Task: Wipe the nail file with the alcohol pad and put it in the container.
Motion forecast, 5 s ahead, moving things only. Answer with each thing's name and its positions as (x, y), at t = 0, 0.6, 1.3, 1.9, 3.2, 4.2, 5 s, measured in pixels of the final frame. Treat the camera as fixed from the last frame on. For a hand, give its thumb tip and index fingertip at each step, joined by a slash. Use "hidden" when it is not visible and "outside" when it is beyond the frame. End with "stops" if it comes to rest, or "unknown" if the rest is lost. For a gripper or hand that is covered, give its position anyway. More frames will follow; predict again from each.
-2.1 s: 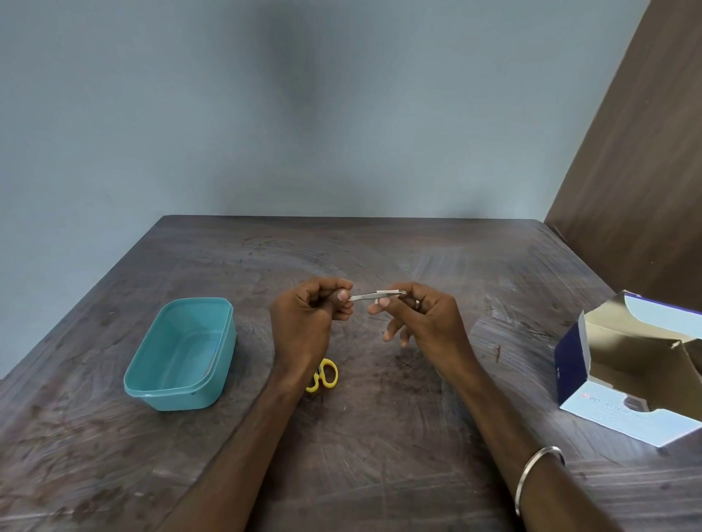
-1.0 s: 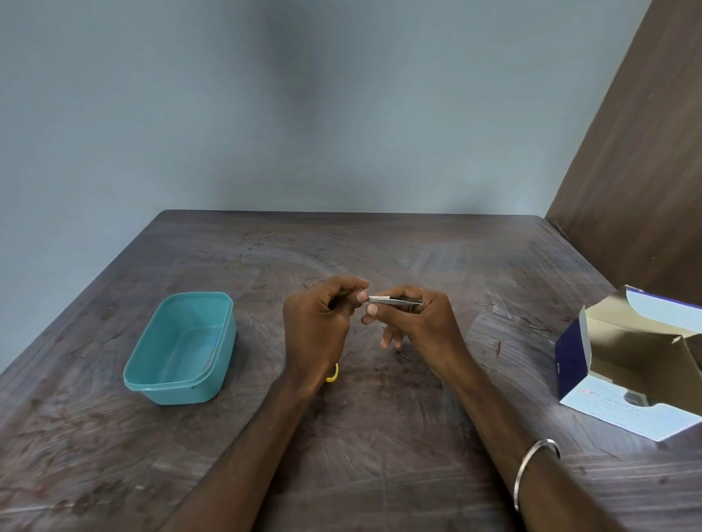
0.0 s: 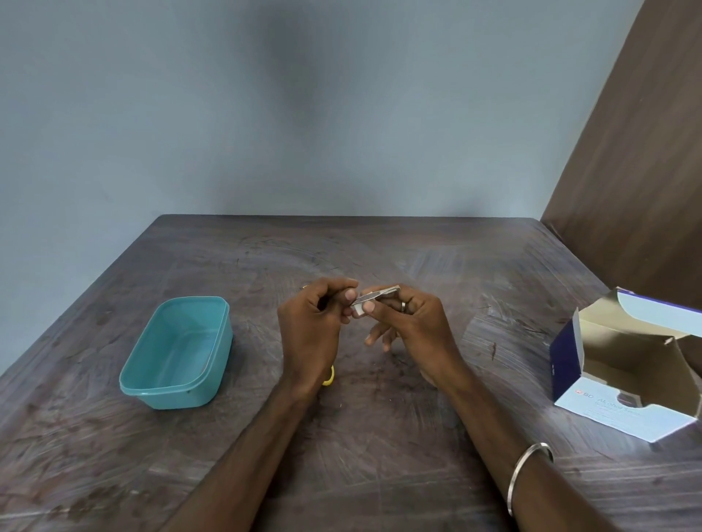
metal tweezers-like grooming tool: (373, 295) (384, 289) (367, 283) (368, 284) (387, 285) (383, 293) (378, 292)
white alcohol pad: (359, 308) (379, 293) (398, 277) (386, 275) (382, 286) (396, 281) (372, 297)
left hand: (346, 291)/(353, 283) (358, 302)/(364, 294) (338, 294)/(346, 289) (341, 297)/(349, 293) (362, 303)/(366, 293) (362, 306)/(366, 298) (354, 284)/(351, 280)
right hand: (366, 304)/(365, 293) (383, 295)/(382, 291) (404, 280)/(411, 263) (395, 295)/(390, 273) (380, 290)/(378, 286) (391, 284)/(388, 281) (367, 301)/(368, 301)

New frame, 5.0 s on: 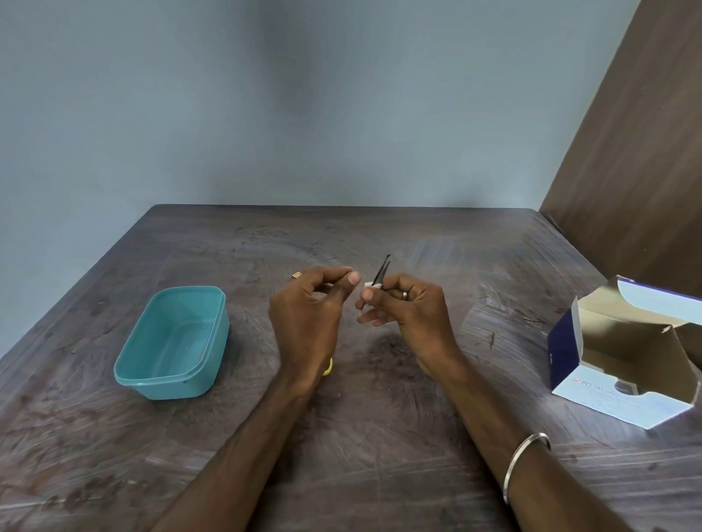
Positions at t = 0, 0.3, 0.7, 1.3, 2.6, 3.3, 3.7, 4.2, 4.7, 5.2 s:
metal tweezers-like grooming tool: (377, 281) (358, 288) (353, 286) (342, 283) (356, 285) (361, 282) (362, 282) (368, 283) stops
white alcohol pad: (371, 286) (363, 296) (357, 297) (356, 303) (366, 287) (373, 286) (374, 285) (376, 284) stops
left hand: (353, 273)/(350, 269) (354, 277)/(351, 270) (346, 278)/(340, 268) (328, 269)/(322, 260) (346, 278)/(341, 268) (342, 279)/(337, 261) (344, 278)/(337, 264) (349, 281)/(342, 267) (347, 280)/(345, 264) (354, 277)/(352, 270)
right hand: (366, 290)/(367, 290) (354, 298)/(356, 300) (348, 305)/(354, 306) (348, 306)/(356, 310) (361, 293)/(359, 291) (367, 290)/(367, 285) (367, 288)/(367, 283) (370, 287)/(370, 280) stops

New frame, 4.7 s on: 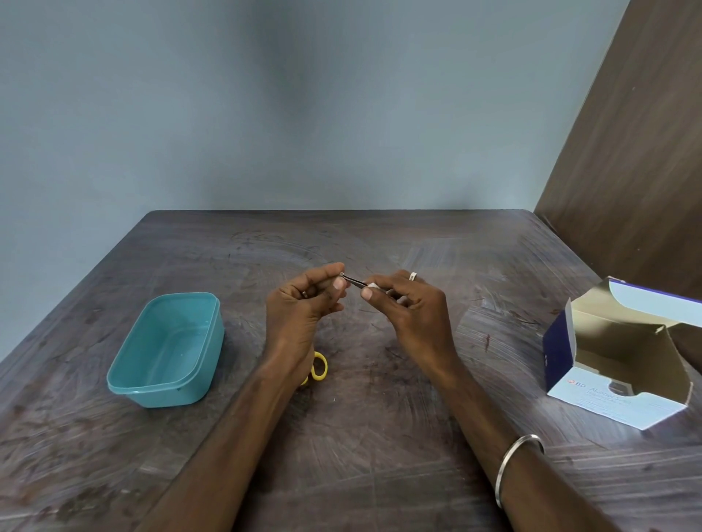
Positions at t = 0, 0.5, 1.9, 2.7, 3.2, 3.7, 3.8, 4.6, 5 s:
metal tweezers-like grooming tool: (361, 284) (363, 284) (361, 282) (367, 289) (368, 290) (362, 295) (368, 292) (377, 283) (372, 287)
white alcohol pad: (373, 286) (373, 286) (373, 280) (371, 281) (379, 275) (375, 277) (380, 275) (387, 271) (378, 272)
left hand: (340, 285)/(339, 269) (347, 281)/(345, 275) (350, 290)/(355, 278) (361, 295)/(357, 280) (364, 298)/(368, 301) (370, 304)/(361, 303) (368, 299)/(367, 298) (363, 291)/(373, 304) (364, 298)/(366, 301)
right hand: (366, 289)/(364, 283) (367, 288)/(366, 282) (379, 278)/(371, 272) (369, 287)/(361, 285) (377, 277)/(367, 275) (375, 278)/(365, 277) (380, 276)/(369, 276) (386, 273)/(374, 269) (379, 276)/(369, 271)

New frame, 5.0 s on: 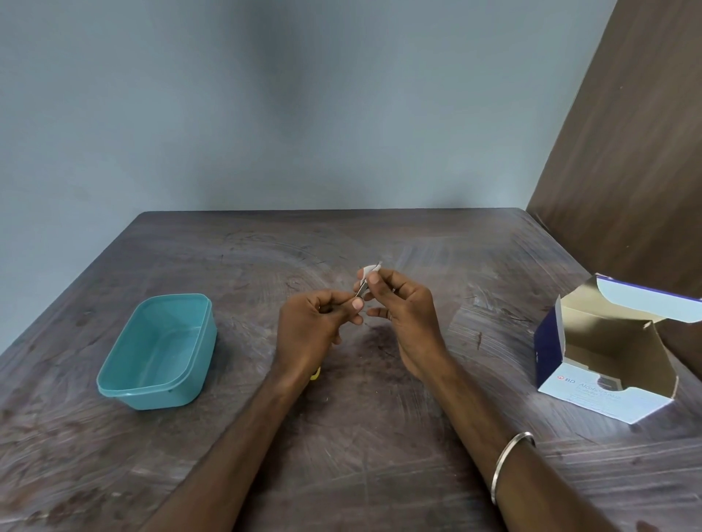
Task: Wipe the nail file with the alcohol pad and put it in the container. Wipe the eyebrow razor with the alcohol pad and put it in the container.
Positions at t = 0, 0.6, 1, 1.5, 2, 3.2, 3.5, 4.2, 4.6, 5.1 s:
metal tweezers-like grooming tool: (364, 286) (359, 288) (337, 290) (317, 275) (203, 273) hidden hidden hidden hidden hidden
white alcohol pad: (370, 271) (359, 280) (342, 294) (344, 297) (342, 300) (360, 294) stops
blue eyebrow razor: (284, 383) (284, 383) (284, 383) (284, 383) (284, 383) (284, 383) (284, 383) (286, 349) (340, 303) (363, 316)
left hand: (356, 297)/(358, 301) (339, 275)/(340, 278) (327, 274)/(332, 277) (298, 256)/(307, 261) (208, 243)/(209, 260) (234, 287)/(222, 262) (272, 342)/(260, 342) (282, 318)/(272, 331) (311, 292)/(320, 304) (334, 302)/(352, 314)
right hand: (371, 275)/(361, 271) (359, 283)/(346, 289) (343, 297)/(335, 310) (344, 298)/(341, 308) (349, 295)/(343, 285) (360, 293)/(350, 287) (359, 295)/(351, 290) (363, 294)/(356, 287) (362, 291)/(359, 281) (358, 292)/(358, 286)

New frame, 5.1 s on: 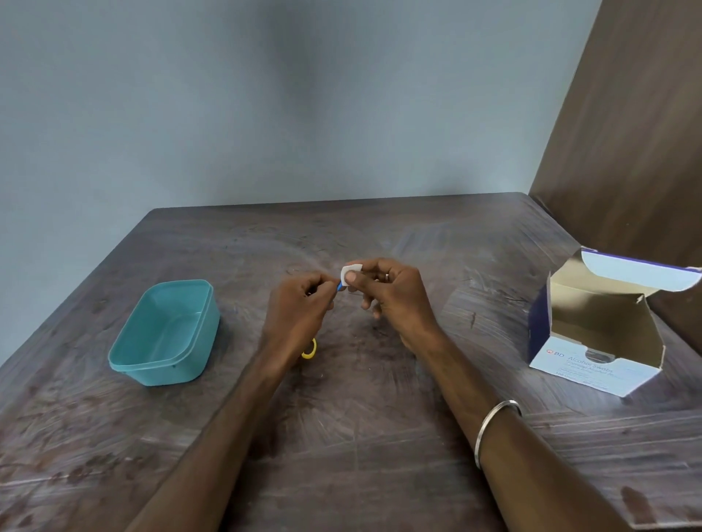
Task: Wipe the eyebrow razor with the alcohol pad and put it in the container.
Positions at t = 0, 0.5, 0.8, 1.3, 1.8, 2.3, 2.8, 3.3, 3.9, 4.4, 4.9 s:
white alcohol pad: (350, 273) (349, 278) (348, 279) (355, 270) (352, 279) (352, 271) (340, 273) (347, 267) (342, 269) (358, 259) (354, 263)
blue eyebrow razor: (340, 286) (311, 299) (310, 299) (314, 283) (327, 290) (321, 284) (319, 279) (319, 284) (320, 286) (336, 283) (325, 288)
left hand: (327, 283)/(344, 294) (337, 290)/(333, 291) (337, 287)/(330, 288) (327, 275)/(328, 285) (332, 282)/(335, 297) (322, 281)/(332, 278) (327, 284)/(325, 270) (329, 284)/(326, 267) (334, 288)/(327, 278) (335, 290)/(345, 290) (340, 295)/(335, 290)
right hand: (350, 273)/(350, 268) (349, 277)/(348, 288) (347, 276)/(344, 282) (357, 269)/(353, 263) (350, 276)/(347, 283) (354, 271)/(351, 264) (351, 285)/(338, 271) (350, 270)/(343, 268) (347, 273)/(341, 272) (360, 261)/(352, 263) (356, 263)/(346, 262)

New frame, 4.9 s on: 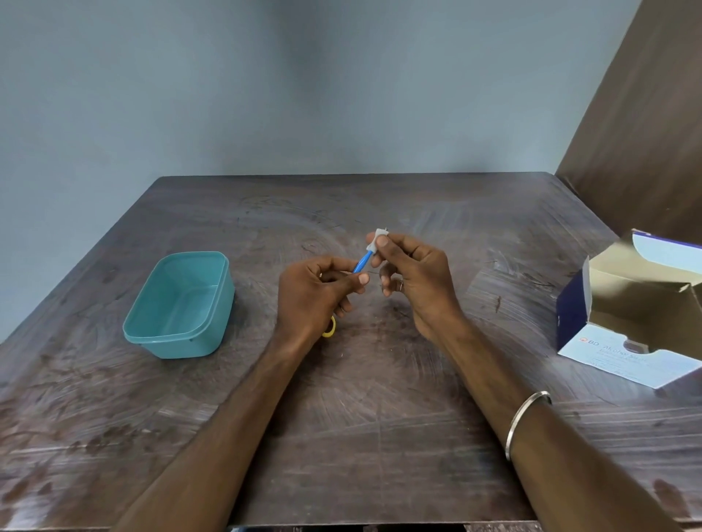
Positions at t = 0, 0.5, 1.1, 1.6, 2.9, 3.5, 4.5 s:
white alcohol pad: (378, 239) (375, 240) (380, 236) (374, 246) (342, 273) stops
blue eyebrow razor: (362, 263) (364, 262) (369, 262) (370, 270) (355, 291) (343, 266) (327, 261)
left hand: (364, 273)/(358, 267) (366, 270)/(360, 261) (369, 272)/(372, 274) (337, 238)/(343, 242) (331, 256)/(337, 256) (319, 239)/(327, 233) (303, 232)/(300, 237)
right hand: (382, 240)/(370, 239) (377, 242)/(367, 243) (383, 235)/(371, 237) (375, 245)/(362, 254) (346, 271)/(337, 285) (354, 269)/(345, 281) (347, 270)/(338, 281)

